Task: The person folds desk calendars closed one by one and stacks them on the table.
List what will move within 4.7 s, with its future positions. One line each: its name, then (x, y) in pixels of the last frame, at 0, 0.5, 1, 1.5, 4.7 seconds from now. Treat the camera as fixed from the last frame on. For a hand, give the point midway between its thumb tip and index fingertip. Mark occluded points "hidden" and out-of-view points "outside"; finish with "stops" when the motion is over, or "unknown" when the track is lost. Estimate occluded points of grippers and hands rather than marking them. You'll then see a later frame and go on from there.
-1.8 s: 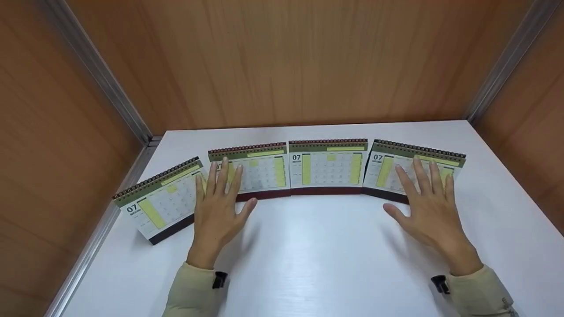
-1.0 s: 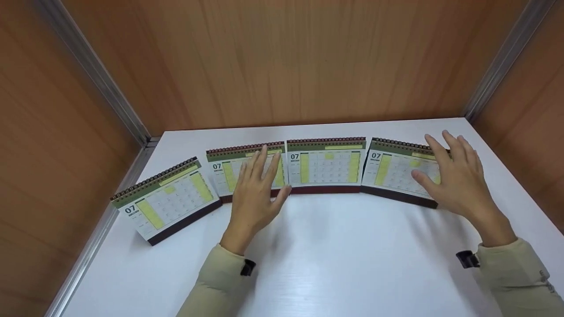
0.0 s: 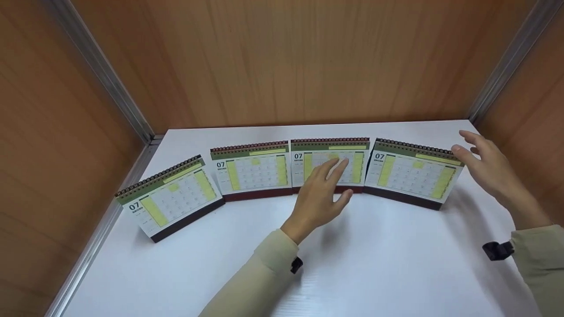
left hand: (346, 175) (363, 178) (370, 178) (372, 176) (377, 181)
right hand: (453, 138) (461, 143) (458, 149) (451, 157) (458, 131)

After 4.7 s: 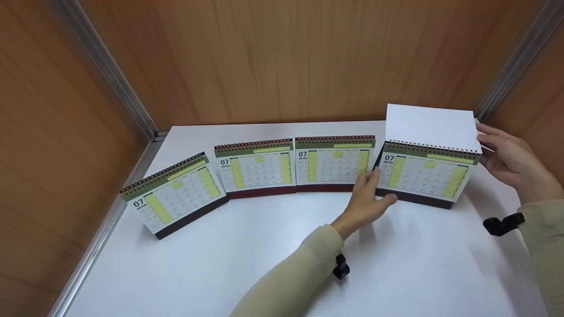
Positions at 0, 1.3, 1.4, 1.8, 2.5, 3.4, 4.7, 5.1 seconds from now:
left hand: (383, 180) (382, 180) (381, 180) (382, 181) (381, 181) (372, 172) (376, 173) (376, 174)
right hand: (467, 129) (486, 128) (487, 130) (489, 137) (492, 142) (483, 158) (467, 177) (471, 164)

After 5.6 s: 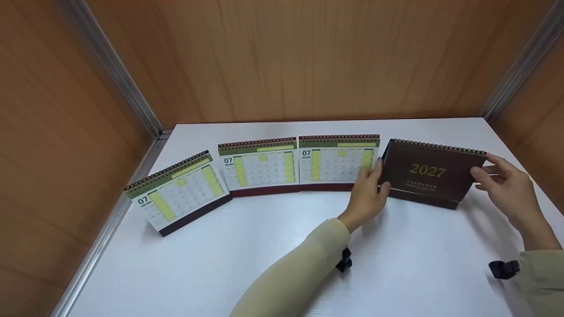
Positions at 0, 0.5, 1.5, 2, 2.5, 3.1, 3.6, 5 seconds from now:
brown spiral-bound desk calendar: (429, 174) (432, 178) (424, 188) (392, 193) (365, 198) (346, 206) (342, 211) (340, 217)
left hand: (381, 170) (384, 169) (369, 171) (340, 176) (317, 181) (300, 189) (297, 192) (297, 197)
right hand: (475, 162) (477, 163) (471, 165) (434, 167) (401, 174) (379, 179) (371, 182) (368, 186)

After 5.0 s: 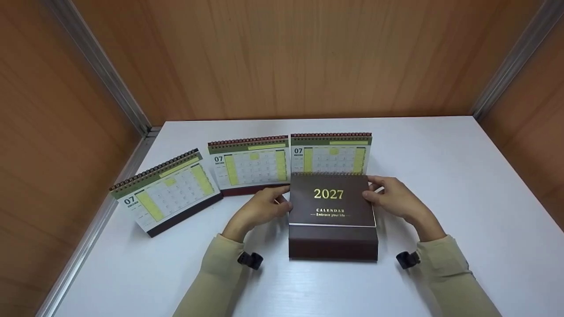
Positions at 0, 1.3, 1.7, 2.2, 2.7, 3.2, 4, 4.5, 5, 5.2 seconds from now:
brown spiral-bound desk calendar: (332, 216) (332, 223) (332, 226) stops
left hand: (289, 196) (291, 204) (291, 207) (290, 210) (290, 210) (286, 204) (304, 184) (307, 190) (311, 197) (311, 203)
right hand: (360, 185) (358, 193) (356, 197) (356, 199) (356, 201) (361, 194) (345, 184) (335, 195) unknown

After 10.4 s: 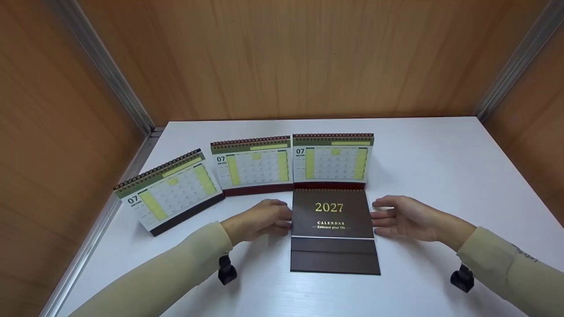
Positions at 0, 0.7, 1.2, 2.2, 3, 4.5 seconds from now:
brown spiral-bound desk calendar: (334, 230) (334, 231) (334, 231) (360, 230) (407, 226) (427, 210)
left hand: (286, 212) (287, 212) (289, 214) (314, 217) (360, 212) (390, 198)
right hand: (370, 205) (362, 207) (360, 209) (389, 211) (432, 205) unknown

